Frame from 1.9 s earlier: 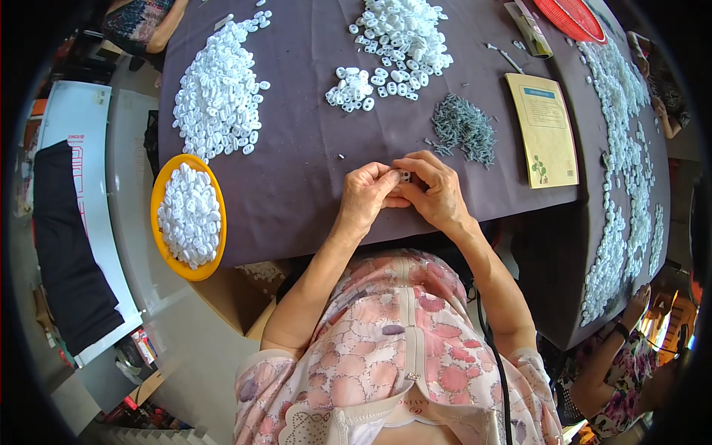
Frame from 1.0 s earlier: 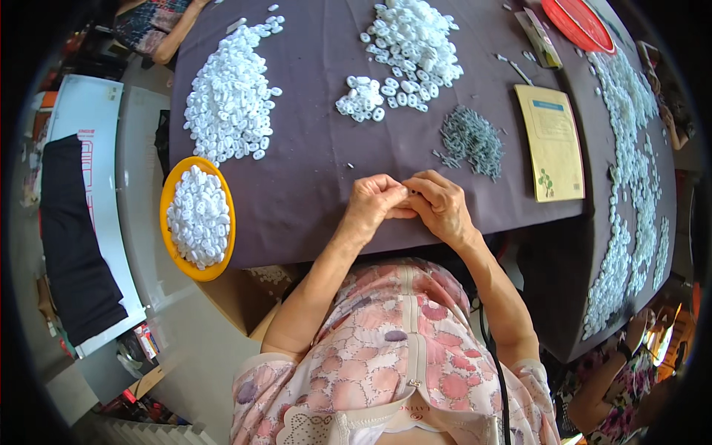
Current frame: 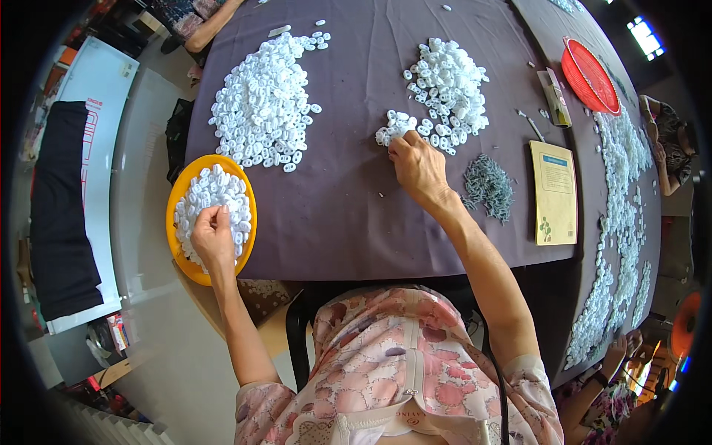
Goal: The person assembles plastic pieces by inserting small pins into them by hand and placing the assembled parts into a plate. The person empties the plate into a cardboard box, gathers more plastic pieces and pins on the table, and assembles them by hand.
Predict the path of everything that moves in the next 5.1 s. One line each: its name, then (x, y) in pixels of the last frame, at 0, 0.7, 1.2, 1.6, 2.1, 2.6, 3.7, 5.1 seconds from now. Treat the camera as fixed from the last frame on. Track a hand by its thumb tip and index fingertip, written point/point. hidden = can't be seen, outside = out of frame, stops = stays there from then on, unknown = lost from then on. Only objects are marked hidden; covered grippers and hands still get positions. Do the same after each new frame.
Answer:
small white plastic insert: (396, 138) (413, 196) (427, 226) (426, 223) (442, 204) (441, 205) (441, 212) (440, 213)
small grey pin: hidden hidden hidden hidden (445, 200) (444, 204) (443, 209) (443, 215)
left hand: (223, 208)/(220, 209) (411, 213)/(409, 196) (427, 225)/(428, 223) (424, 216)/(425, 219) (441, 202)/(445, 201) (442, 203)/(443, 211) (437, 206)/(443, 206) (440, 210)/(440, 206)
right hand: (394, 153)/(397, 150) (418, 193)/(415, 187) (447, 223)/(442, 217) (461, 195)/(463, 192) (454, 202)/(450, 200) (448, 206)/(450, 202) (449, 207)/(447, 207) (448, 217)/(449, 211)

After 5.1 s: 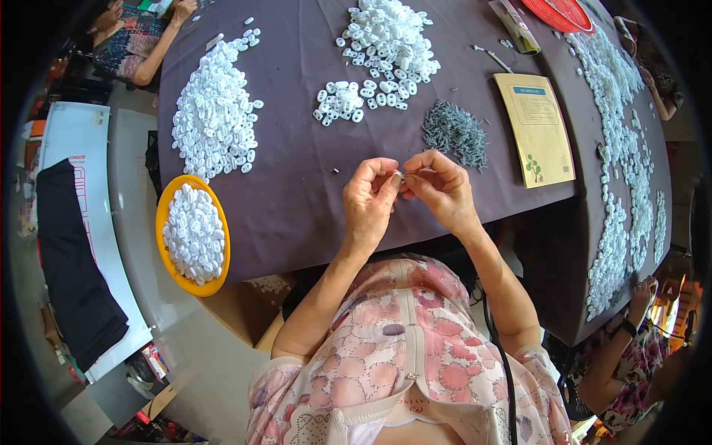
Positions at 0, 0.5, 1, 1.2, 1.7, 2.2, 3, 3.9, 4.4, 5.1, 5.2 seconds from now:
small white plastic insert: (399, 175) (403, 174) (398, 179) (399, 180) (398, 182) (387, 166) (354, 172) (395, 177) (382, 174) hidden hidden
small grey pin: (404, 177) (406, 173) (401, 181) (401, 182) (400, 183) (389, 162) (354, 163) (394, 171) hidden hidden hidden
white oval plastic shell: hidden hidden hidden hidden hidden hidden hidden (402, 161) (389, 170) (394, 170) (398, 171)
left hand: (399, 172)/(398, 168) (401, 176)/(403, 173) (393, 175)/(398, 176) (397, 176)/(401, 178) (396, 176)/(400, 181) (383, 166)/(391, 166) (346, 167)/(353, 166) (390, 171)/(396, 174) (380, 169)/(387, 173) (388, 167)/(394, 169) (390, 168)/(396, 170)
right hand: (410, 177)/(409, 171) (414, 176)/(413, 170) (408, 179)/(405, 173) (408, 180)/(405, 175) (407, 182)/(404, 175) (395, 165)/(392, 153) (374, 128)/(382, 124) (403, 164)/(397, 157) (393, 175)/(390, 165) (397, 183)/(394, 160) (394, 183)/(393, 160)

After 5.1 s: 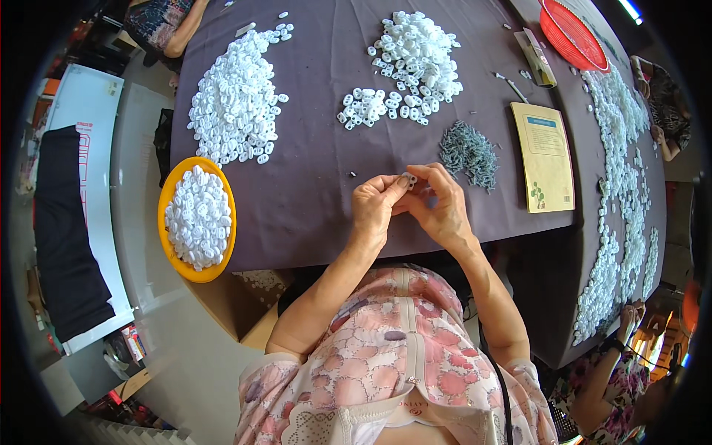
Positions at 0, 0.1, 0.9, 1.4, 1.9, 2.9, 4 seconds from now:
left hand: (405, 177)/(409, 180) (406, 178)/(411, 181) (401, 181)/(411, 187) (403, 184)/(410, 194) (403, 187)/(411, 195) (183, 211)/(185, 218) (353, 142)/(347, 141)
right hand: (411, 193)/(411, 171) (408, 194)/(411, 171) (408, 199)/(408, 180) (407, 197)/(409, 180) (409, 199)/(409, 186) (401, 195)/(401, 182) (426, 203)/(425, 195)

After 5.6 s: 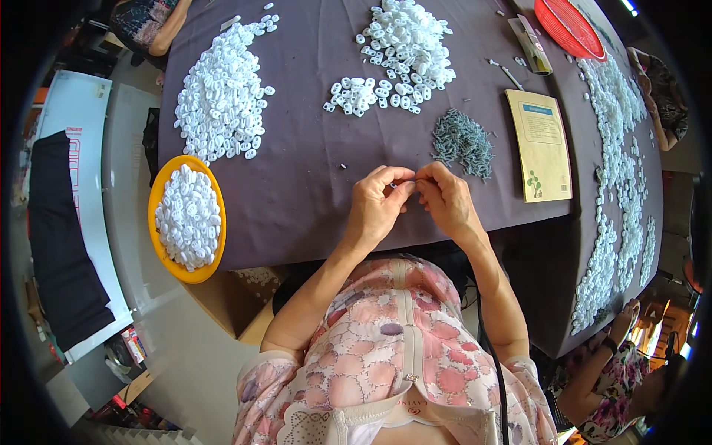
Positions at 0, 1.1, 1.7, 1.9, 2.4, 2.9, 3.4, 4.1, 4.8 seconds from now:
small white plastic insert: (405, 184) (417, 181) (391, 185) (393, 190) (407, 186) (395, 188) (396, 187) (348, 167) (352, 169)
small grey pin: hidden hidden (409, 201) (407, 201) (410, 183) (405, 187) (400, 189) (355, 164) (357, 164)
left hand: (408, 181)/(410, 175) (415, 174)/(417, 189) (388, 190)/(386, 180) (391, 190)/(390, 186) (402, 184)/(402, 182) (391, 183)/(393, 183) (393, 182)/(394, 183) (349, 168)/(346, 160) (350, 167)/(349, 163)
right hand: (424, 181)/(422, 179) (446, 175)/(443, 168) (418, 203)/(415, 202) (417, 204)/(413, 202) (414, 183)/(413, 179) (414, 183)/(413, 181) (407, 189)/(404, 188) (372, 146)/(370, 138) (379, 126)/(379, 123)

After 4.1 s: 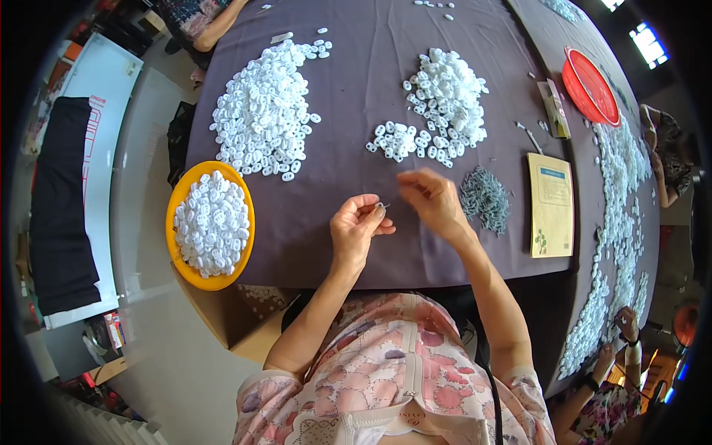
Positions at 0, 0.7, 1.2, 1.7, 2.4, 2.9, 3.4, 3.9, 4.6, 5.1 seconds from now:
small white plastic insert: (380, 206) (384, 208) (416, 209) (418, 205) (419, 214) (419, 213) hidden hidden hidden hidden
small grey pin: (387, 205) (390, 205) (405, 203) (421, 202) (424, 215) hidden hidden hidden hidden hidden
white oval plastic shell: hidden (409, 175) (422, 203) (424, 210) (432, 209) (423, 208) (423, 209) (426, 217) (422, 222) (422, 227)
left hand: (381, 207)/(378, 199) (383, 206)/(382, 203) (415, 205)/(414, 203) (412, 202)/(412, 198) (420, 213)/(418, 209) (419, 211)/(419, 206) (412, 209)/(413, 204) (419, 212)/(421, 209) (413, 213)/(414, 214) (415, 217)/(415, 219)
right hand: (405, 190)/(404, 182) (413, 172)/(413, 169) (428, 207)/(424, 201) (429, 212)/(425, 207) (437, 211)/(435, 202) (429, 213)/(429, 208) (424, 221)/(429, 205) (421, 226)/(424, 206) (418, 229)/(421, 213) (419, 233)/(421, 218)

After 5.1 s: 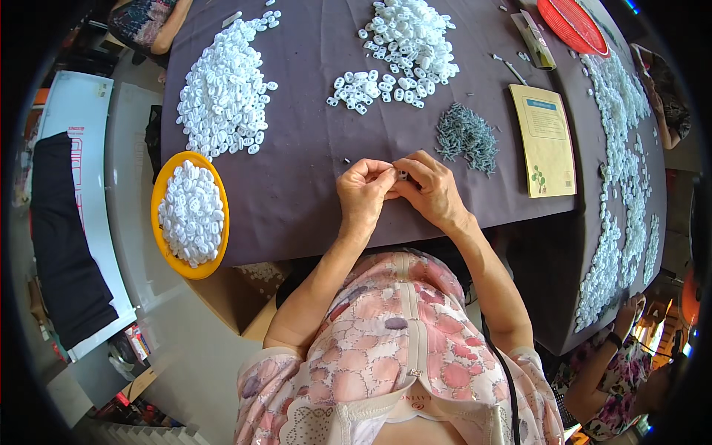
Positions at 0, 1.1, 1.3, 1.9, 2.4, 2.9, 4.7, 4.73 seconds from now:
white oval plastic shell: (402, 176) (400, 176) (311, 167) hidden hidden hidden hidden hidden
small white plastic insert: hidden hidden hidden hidden hidden (356, 126) (368, 130) (370, 131)
left hand: (391, 166)/(392, 168) (389, 170)/(389, 168) (300, 165)/(297, 151) (220, 176)/(215, 163) (367, 114)/(365, 106) (347, 127)/(349, 117) (369, 132)/(367, 126) (368, 132)/(367, 126)
right hand: (399, 183)/(398, 166) (400, 184)/(402, 170) (451, 164)/(451, 158) (457, 162)/(463, 161) (463, 171)/(463, 164) (463, 164)/(460, 157) (423, 174)/(418, 171) (423, 175)/(418, 172)

